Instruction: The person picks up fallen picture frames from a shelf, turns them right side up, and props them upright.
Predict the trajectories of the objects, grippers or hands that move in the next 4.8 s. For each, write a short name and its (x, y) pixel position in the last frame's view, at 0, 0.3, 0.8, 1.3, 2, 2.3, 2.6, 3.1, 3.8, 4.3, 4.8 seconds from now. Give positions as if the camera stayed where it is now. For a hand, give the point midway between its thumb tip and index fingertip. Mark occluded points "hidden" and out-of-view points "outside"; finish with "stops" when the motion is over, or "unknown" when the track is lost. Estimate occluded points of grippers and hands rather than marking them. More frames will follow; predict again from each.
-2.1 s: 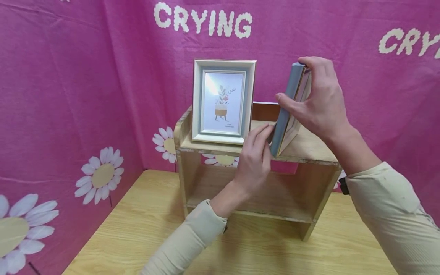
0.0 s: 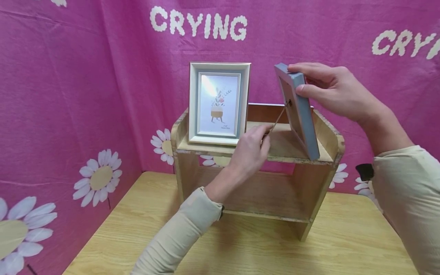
left hand: (272, 131) (271, 129) (270, 129) (268, 129) (268, 128) (268, 126) (269, 126) (296, 132) (287, 132) (282, 131) (282, 131)
right hand: (292, 82) (292, 83) (287, 82) (283, 81) (281, 79) (279, 78) (278, 78) (278, 77) (275, 72) (277, 71) (281, 70)

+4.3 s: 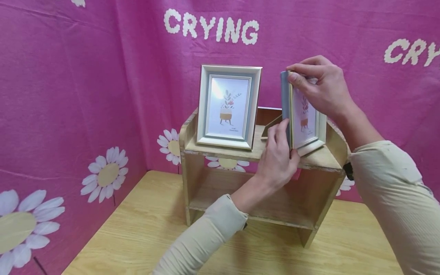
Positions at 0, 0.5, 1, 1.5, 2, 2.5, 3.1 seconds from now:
left hand: (291, 136) (291, 136) (283, 133) (277, 130) (275, 129) (271, 126) (272, 132)
right hand: (288, 76) (292, 75) (296, 73) (311, 73) (324, 75) (330, 72) (332, 79)

